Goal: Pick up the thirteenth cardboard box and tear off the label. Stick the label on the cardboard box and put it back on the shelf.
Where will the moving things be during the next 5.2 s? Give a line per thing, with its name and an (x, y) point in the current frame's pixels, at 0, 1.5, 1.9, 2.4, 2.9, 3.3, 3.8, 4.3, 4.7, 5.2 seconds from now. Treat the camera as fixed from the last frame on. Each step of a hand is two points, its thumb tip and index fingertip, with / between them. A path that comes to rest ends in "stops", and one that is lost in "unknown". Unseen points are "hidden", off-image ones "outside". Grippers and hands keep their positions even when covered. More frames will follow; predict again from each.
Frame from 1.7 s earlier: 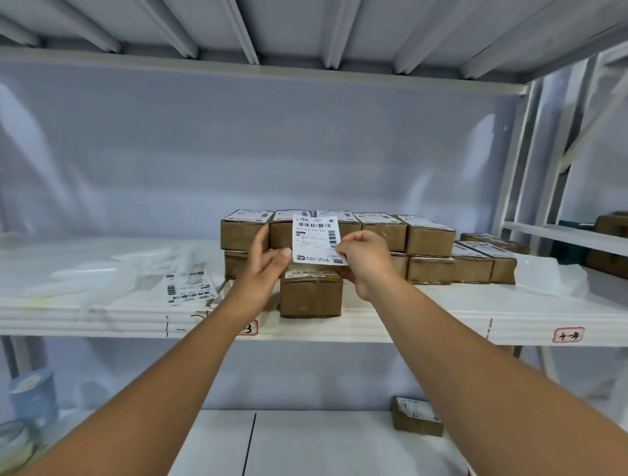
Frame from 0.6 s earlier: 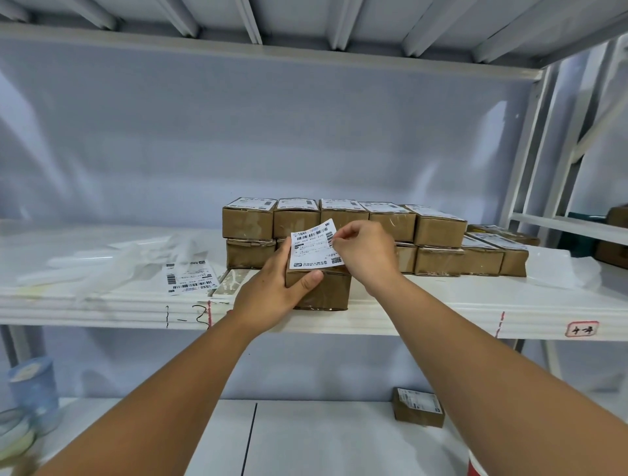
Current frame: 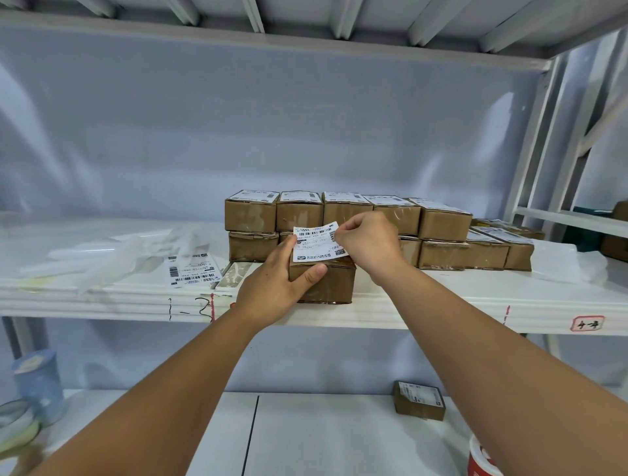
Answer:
small brown cardboard box: (325, 278) (325, 274) (326, 275) (325, 275) (328, 273) (344, 280) (454, 262) (530, 211) (497, 206) (484, 222)
white shipping label: (319, 243) (320, 248) (322, 250) (321, 249) (327, 249) (344, 253) (455, 232) (538, 190) (499, 190) (479, 205)
left hand: (321, 263)/(298, 229) (323, 263)/(300, 231) (326, 263)/(302, 232) (326, 263)/(302, 233) (323, 259)/(309, 234) (353, 284)/(332, 241) (460, 280)/(417, 221) (455, 239)/(454, 216) (462, 220)/(460, 195) (449, 243)/(456, 210)
right hand: (342, 226)/(334, 232) (344, 237)/(334, 238) (335, 241)/(326, 238) (339, 258)/(328, 225) (345, 241)/(341, 243) (371, 243)/(359, 258) (482, 262)/(472, 238) (558, 213)/(553, 210) (530, 197)/(522, 202) (509, 216)/(512, 223)

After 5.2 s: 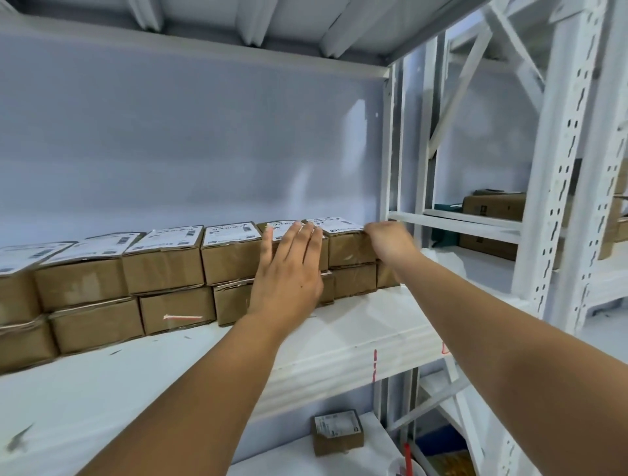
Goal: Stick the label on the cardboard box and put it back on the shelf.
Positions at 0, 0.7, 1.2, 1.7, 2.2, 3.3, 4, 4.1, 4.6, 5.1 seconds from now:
small brown cardboard box: (345, 242) (305, 262) stops
white shipping label: (336, 225) (292, 238) stops
cardboard box with torn label residue: hidden (387, 235) (381, 235) (384, 186) (322, 200) hidden hidden hidden hidden hidden
white shipping label with colored logo: outside outside outside outside outside outside outside outside outside (78, 278)
left hand: (311, 275)/(312, 234) (336, 300)/(349, 293) (332, 309)/(335, 309) (333, 300)/(330, 307) (281, 256)/(277, 238) outside outside outside outside outside
right hand: (370, 230)/(373, 240) (389, 234)/(390, 227) (370, 236)/(389, 241) (384, 193)/(408, 177) (298, 228)/(345, 188) (69, 377)/(76, 369) (167, 343)/(156, 358) (168, 342)/(155, 359) (167, 346)/(150, 360) (165, 266)/(145, 311)

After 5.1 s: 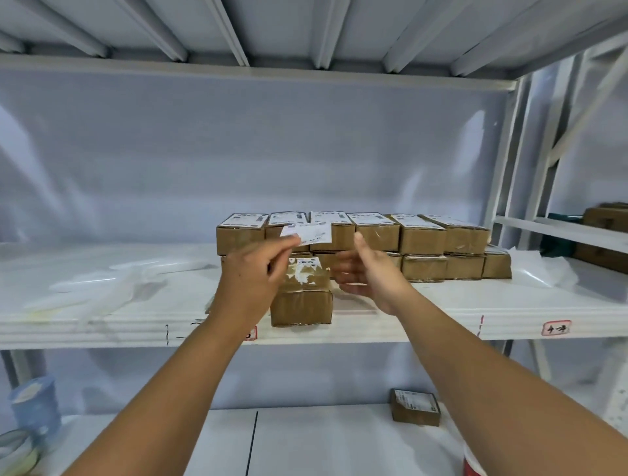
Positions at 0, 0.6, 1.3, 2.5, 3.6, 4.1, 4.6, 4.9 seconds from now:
white shipping label with colored logo: (306, 234) (311, 273) (306, 298) (314, 222) (168, 201) (160, 218) (263, 195) (313, 227)
translucent label backing sheet: hidden hidden hidden (329, 236) (169, 264) (180, 280) stops
left hand: (286, 249)/(296, 237) (291, 216)/(293, 194) (307, 232)/(314, 225) (270, 186)/(271, 189) (99, 229)/(89, 226) (108, 250)/(103, 246) (206, 223)/(195, 204) (278, 240)/(274, 232)
right hand: (352, 233)/(334, 259) (314, 228)/(309, 226) (312, 230)/(312, 221) (373, 254)/(360, 248) (179, 225)/(172, 228) (199, 200)/(181, 218) (283, 202)/(280, 202) (328, 228)/(325, 228)

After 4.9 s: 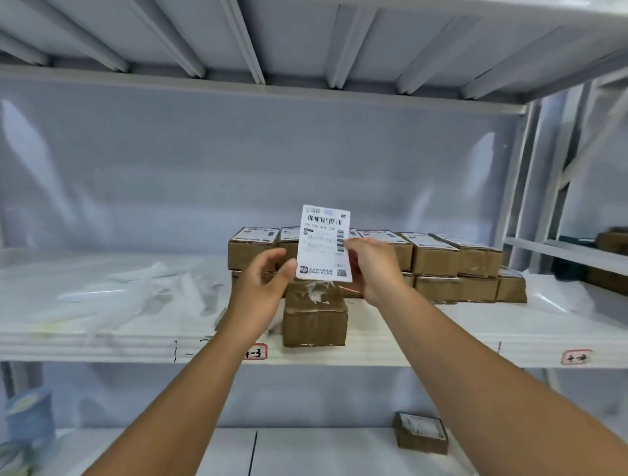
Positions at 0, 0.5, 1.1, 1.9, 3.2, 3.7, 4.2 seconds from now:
white shipping label with colored logo: (325, 243) (317, 274) (317, 283) (315, 284) (318, 287) (317, 290) (315, 292)
left hand: (293, 258)/(289, 248) (284, 265)/(291, 258) (290, 273)/(297, 261) (289, 275)/(296, 262) (304, 279)/(295, 260) (301, 281)/(295, 259) (300, 283)/(299, 267)
right hand: (342, 246)/(339, 246) (336, 280)/(339, 280) (335, 282)/(329, 285) (335, 279)/(330, 282) (336, 275)/(334, 282) (335, 275)/(324, 279) (337, 281)/(325, 278)

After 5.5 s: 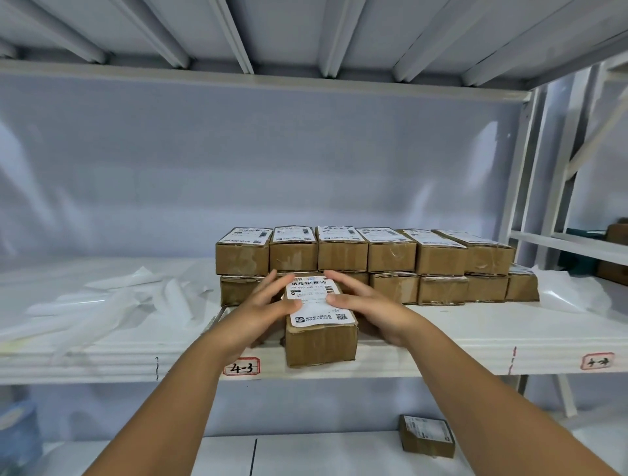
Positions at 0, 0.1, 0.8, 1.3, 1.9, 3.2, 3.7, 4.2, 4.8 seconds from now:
cardboard box with torn label residue: (321, 332) (321, 332) (329, 331) (323, 330) (317, 326) (546, 249) (555, 244) (517, 248) (515, 256)
white shipping label with colored logo: (318, 301) (319, 302) (316, 298) (313, 300) (315, 300) (547, 229) (555, 226) (521, 234) (512, 242)
left hand: (302, 297)/(300, 268) (299, 300)/(309, 279) (347, 346)/(351, 312) (305, 330)/(316, 315) (298, 332)/(292, 303) (526, 277)/(508, 229) (523, 259)/(507, 223) (483, 272)/(484, 240) (489, 274)/(501, 236)
right hand: (324, 298)/(319, 273) (323, 297)/(319, 273) (328, 300)/(315, 291) (329, 315)/(308, 290) (333, 297)/(327, 285) (573, 245)/(568, 234) (583, 229)/(589, 223) (569, 231)/(554, 231) (557, 241)/(541, 242)

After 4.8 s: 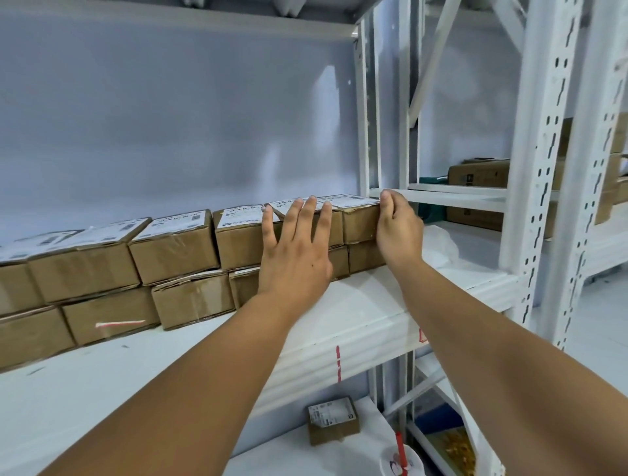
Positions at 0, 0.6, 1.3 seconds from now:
left hand: (320, 248)/(323, 197) (322, 256)/(340, 212) (316, 268)/(342, 231)
right hand: (389, 192)/(380, 196) (379, 199)/(379, 191) (369, 219)/(369, 190)

